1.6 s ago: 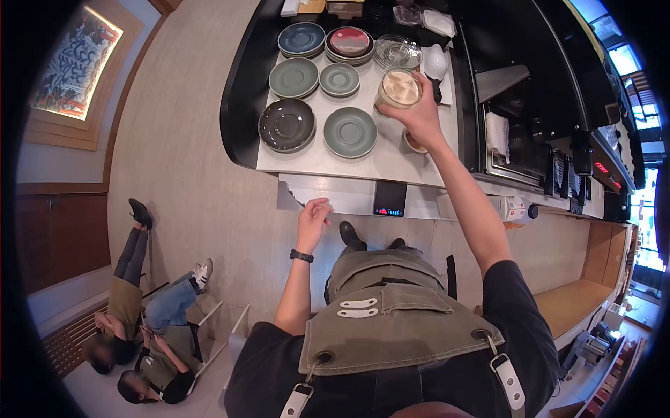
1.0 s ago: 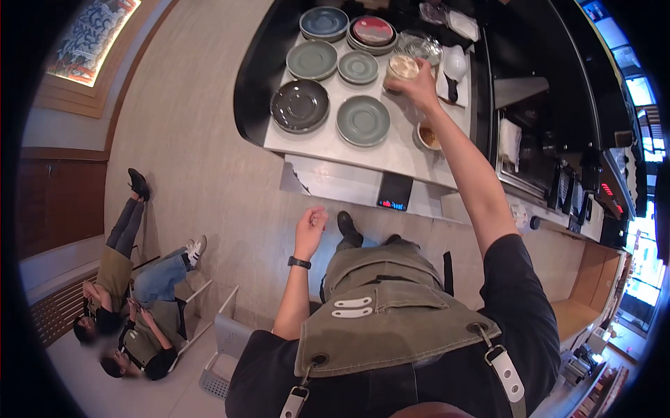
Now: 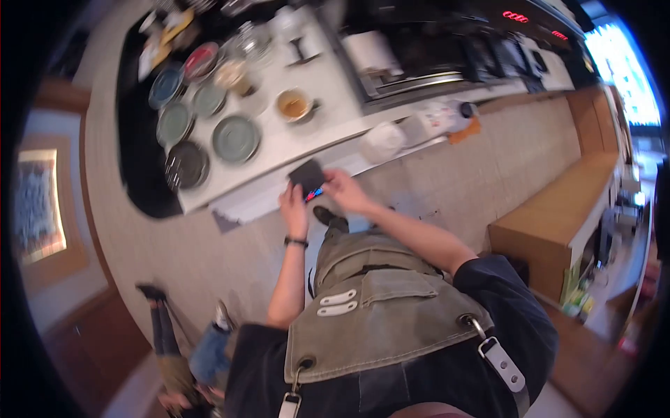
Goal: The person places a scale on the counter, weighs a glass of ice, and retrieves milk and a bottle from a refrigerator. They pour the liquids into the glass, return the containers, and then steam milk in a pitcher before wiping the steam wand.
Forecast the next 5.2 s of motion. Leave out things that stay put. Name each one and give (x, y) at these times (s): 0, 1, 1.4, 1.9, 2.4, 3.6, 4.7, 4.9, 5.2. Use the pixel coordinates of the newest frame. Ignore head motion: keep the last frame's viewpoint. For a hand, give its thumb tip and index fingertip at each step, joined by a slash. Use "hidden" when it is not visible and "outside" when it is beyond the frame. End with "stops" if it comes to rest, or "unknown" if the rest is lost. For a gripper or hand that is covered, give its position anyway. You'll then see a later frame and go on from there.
black digital scale: (308, 180) (554, 135) (557, 78) (548, 66) hidden hidden hidden hidden hidden
glass refrigerator door: hidden hidden hidden (353, 398) (353, 398) (359, 380) (300, 382) stops
plastic bottle with black cap: (459, 113) (459, 113) (459, 113) hidden hidden (453, 116) (420, 319) (400, 380) (393, 399)
translucent white squeeze bottle: (382, 142) (382, 142) (382, 142) (382, 142) (382, 142) (382, 142) (410, 344) (414, 384) (403, 378)
left hand: (296, 187)/(292, 184) (424, 189)/(418, 191) (467, 139)/(460, 140) (495, 203)/(489, 206) (481, 308)/(477, 309) (381, 361)/(401, 385) (412, 325)/(397, 339) (408, 370)/(411, 381) (397, 366)/(399, 368)
right hand: (321, 188)/(323, 174) (558, 146)/(556, 142) (565, 86)/(562, 83) (554, 69)/(552, 68) (536, 95)/(537, 91) (451, 142)/(457, 107) (432, 305)/(401, 313) (406, 370)/(382, 375) (396, 393)/(381, 400)

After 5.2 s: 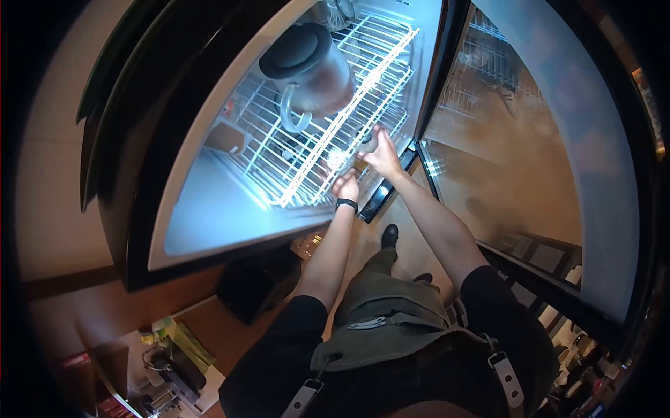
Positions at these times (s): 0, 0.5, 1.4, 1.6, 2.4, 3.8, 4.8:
glass refrigerator door: (534, 157) (534, 157) (424, 153) (386, 141) (390, 131) stops
translucent white squeeze bottle: (339, 162) (350, 179) (377, 226) (377, 226) (377, 226) hidden hidden
milk carton: (495, 395) (495, 395) (495, 395) (495, 395) (495, 395) (569, 317) (569, 318)
left hand: (353, 171)/(344, 166) (364, 185)/(350, 174) (429, 283)/(417, 254) (402, 260)/(388, 245) (480, 322)/(483, 308) (563, 331)/(576, 312) outside
right hand: (358, 150)/(372, 126) (368, 174)/(383, 150) (433, 336)/(432, 323) (413, 365)/(405, 354) (431, 394)/(432, 389) outside outside

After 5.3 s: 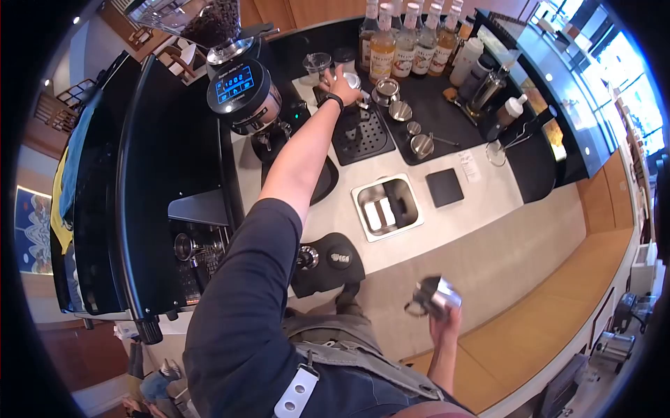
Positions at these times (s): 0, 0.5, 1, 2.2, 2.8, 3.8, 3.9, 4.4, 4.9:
milk carton: (128, 330) (128, 330) (128, 330) (128, 330) (128, 330) (138, 351) (143, 355) (163, 370) (161, 366)
white carton cap: (147, 327) (147, 327) (147, 327) (147, 327) (147, 327) (120, 344) (123, 338) (135, 329) (137, 326)
large steel milk pitcher: (349, 84) (381, 144) (185, 385) (150, 328) (141, 334) stops
small steel milk pitcher: (435, 297) (452, 306) (240, 392) (157, 331) stops
left hand: (361, 98)/(338, 65) (393, 169)/(341, 134) (191, 397)/(184, 366) (166, 334)/(150, 327) (143, 350)/(138, 341) (119, 343)/(123, 345) (122, 339)/(125, 337) (139, 332)/(137, 329) (152, 344)/(161, 347)
right hand: (453, 310)/(451, 284) (464, 325)/(460, 279) (274, 393)/(250, 352) (170, 333)/(163, 318) (164, 338)/(161, 330) (140, 361)/(133, 347) (144, 365)/(140, 351) (160, 375)/(164, 369) (161, 374)/(159, 363)

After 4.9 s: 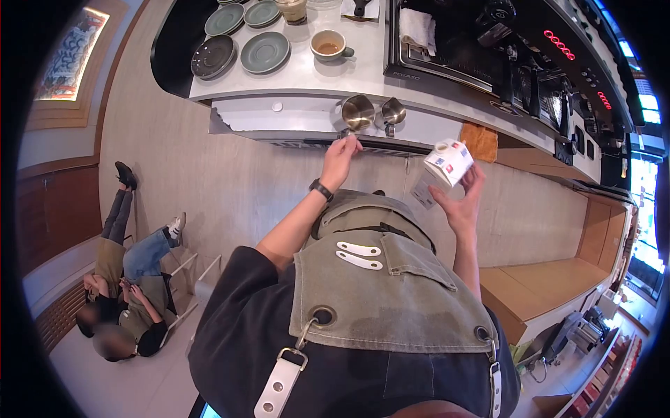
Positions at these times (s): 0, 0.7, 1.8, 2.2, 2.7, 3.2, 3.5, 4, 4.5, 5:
milk carton: (442, 170) (432, 150) (435, 151) (433, 151) (435, 152) (433, 149) (433, 146) (431, 143) (428, 145) (452, 173)
large steel milk pitcher: (355, 113) (370, 121) (363, 118) (362, 118) (367, 121) (363, 120) (361, 119) (356, 117) (359, 111) (362, 106)
left hand: (353, 136)/(359, 150) (369, 146)/(369, 150) (371, 143)/(371, 148) (369, 142)/(369, 147) (369, 141)/(370, 148) (367, 138)/(366, 153) (367, 138)/(366, 153) (364, 137)/(365, 153) (355, 134)/(359, 153) (352, 129)/(357, 147)
right hand: (432, 188)/(467, 160) (432, 168)/(439, 113) (435, 166)/(437, 110) (435, 166)/(435, 111) (436, 165)/(438, 111) (434, 162)/(435, 108) (434, 160)/(434, 104) (428, 159)/(435, 103) (417, 164)/(455, 129) (440, 189)/(480, 168)

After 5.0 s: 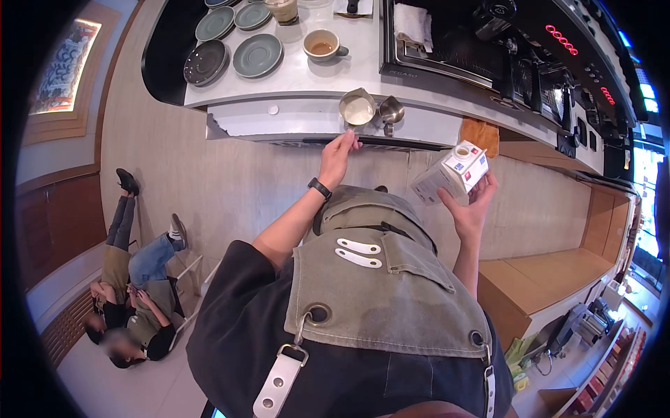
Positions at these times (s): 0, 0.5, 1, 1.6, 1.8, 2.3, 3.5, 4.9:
glass refrigerator door: hidden hidden hidden hidden hidden (288, 413) outside outside
milk carton: (452, 173) (458, 177) (431, 164) (392, 138) (394, 139) (354, 182) (402, 368) hidden
white carton cap: (272, 109) (272, 109) (271, 107) (373, 120) (365, 125) (324, 202) hidden hidden
left hand: (349, 131)/(355, 149) (356, 134)/(361, 140) (278, 108)/(273, 103) (375, 132)/(375, 112) (364, 141)/(370, 116) (333, 216)/(320, 200) (403, 361)/(395, 371) (316, 329)/(312, 327)
right hand: (440, 191)/(481, 167) (442, 195)/(483, 174) (415, 186)/(457, 158) (384, 168)/(420, 128) (389, 172)/(414, 123) (382, 201)/(340, 153) outside outside

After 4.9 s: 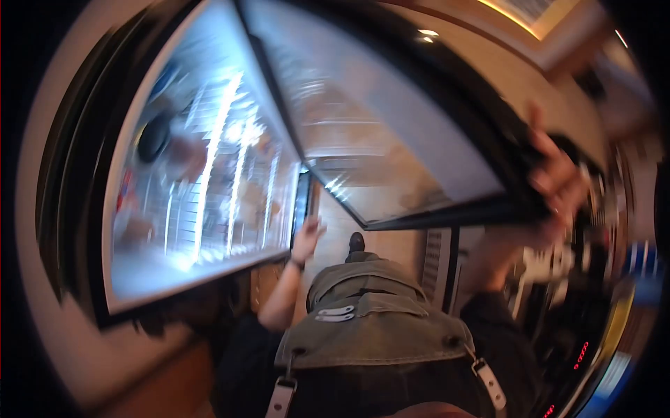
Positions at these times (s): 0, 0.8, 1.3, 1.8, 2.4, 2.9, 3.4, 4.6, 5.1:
glass refrigerator door: (387, 131) (382, 289) (382, 289) hidden hidden hidden hidden hidden hidden
white cleaning cloth: (559, 293) (559, 293) (559, 293) (559, 293) (559, 293) (560, 298) (562, 271) (531, 255) (521, 287)
left hand: (318, 227)/(314, 222) (380, 278)/(381, 271) (571, 315)/(573, 313) (574, 325)/(576, 323) (567, 331)/(565, 331) (562, 308)/(567, 306) (567, 275)/(567, 270) (545, 245)/(543, 250) (542, 276)/(535, 282)
right hand: (556, 223)/(542, 204) (444, 329)/(449, 317) (494, 360)/(498, 357) (524, 344)/(526, 342) (551, 328)/(553, 330) (549, 330)/(551, 332) (574, 326)/(571, 323) (577, 311)/(586, 309) (528, 306)/(531, 301)

